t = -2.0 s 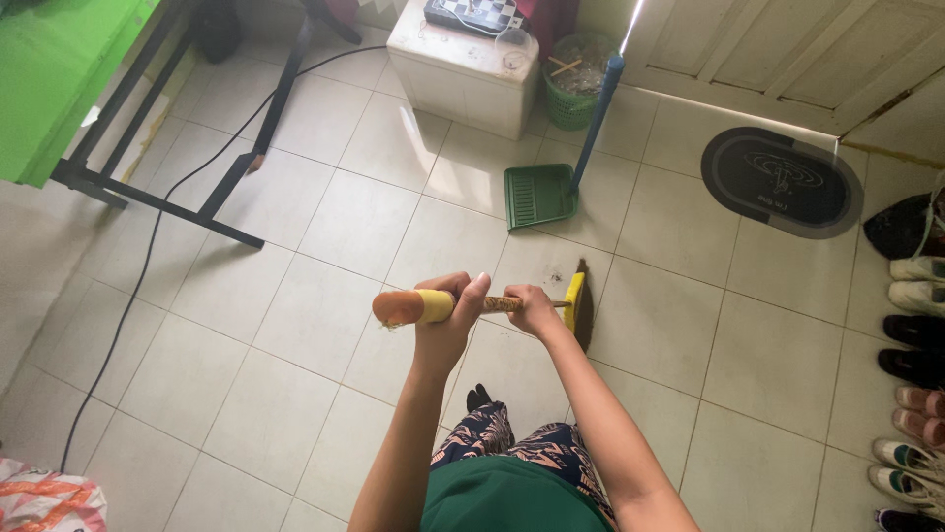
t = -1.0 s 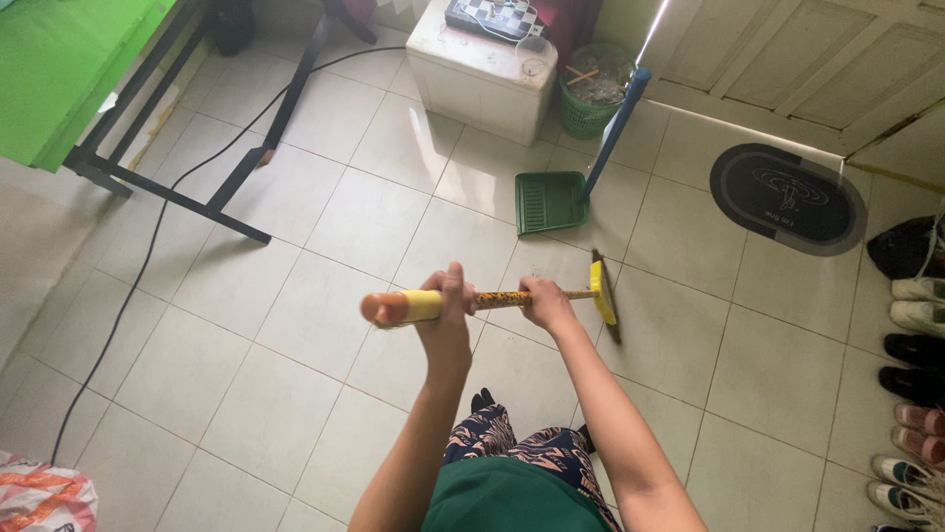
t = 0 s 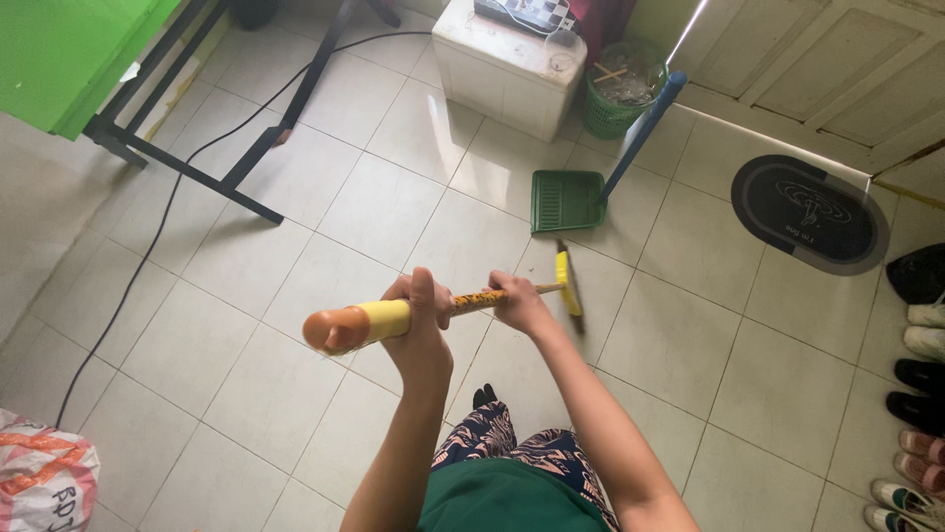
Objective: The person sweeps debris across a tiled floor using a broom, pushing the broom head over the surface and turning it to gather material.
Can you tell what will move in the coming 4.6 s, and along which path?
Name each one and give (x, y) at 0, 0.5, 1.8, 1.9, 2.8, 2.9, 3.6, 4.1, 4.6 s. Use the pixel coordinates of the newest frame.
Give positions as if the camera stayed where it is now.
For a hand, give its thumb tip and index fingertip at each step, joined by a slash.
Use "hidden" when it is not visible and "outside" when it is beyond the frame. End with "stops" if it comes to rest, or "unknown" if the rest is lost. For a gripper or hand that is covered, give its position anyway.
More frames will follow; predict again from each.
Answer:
broom with yellow head: (478, 300) (505, 301) (484, 301) (476, 301) (491, 322) (489, 327) (472, 355) (531, 396) (526, 409)
left hand: (418, 275)/(427, 309) (488, 273)/(481, 314) (462, 275)/(452, 317) (455, 278)/(450, 316) (469, 290)/(458, 329) (475, 300)/(452, 343) (437, 339)/(428, 383) (519, 382)/(502, 423) (580, 437)/(550, 471)
right hand: (484, 288)/(493, 289) (507, 291)/(514, 291) (499, 299)/(495, 294) (485, 299)/(483, 295) (502, 326)/(504, 328) (497, 329)/(496, 330) (472, 332)/(487, 342) (534, 381)/(534, 382) (531, 383)/(529, 375)

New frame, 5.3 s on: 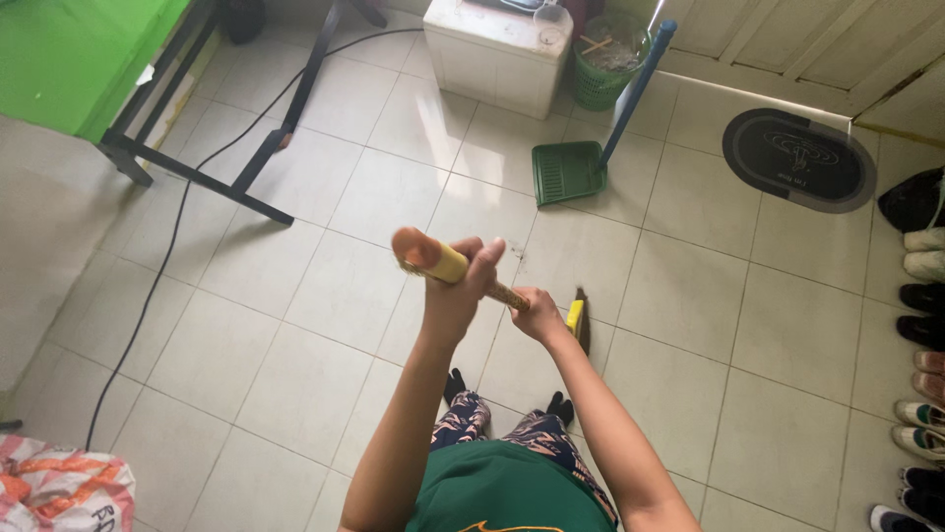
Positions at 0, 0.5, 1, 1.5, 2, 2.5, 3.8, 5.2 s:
broom with yellow head: (503, 294) (457, 271) (447, 267) (448, 258) (449, 271) (447, 269) (440, 263) (498, 235)
left hand: (496, 244)/(477, 283) (423, 217)/(402, 255) (416, 197)/(391, 229) (412, 193)/(390, 233) (432, 200)/(401, 229) (432, 218)/(394, 249) (407, 225)/(385, 258) (494, 183)/(478, 217)
right hand: (513, 303)/(513, 305) (479, 278)/(481, 280) (464, 282)/(471, 289) (465, 269)/(466, 270) (453, 285)/(466, 295) (458, 278)/(462, 282) (454, 270)/(454, 268) (494, 253)/(495, 248)

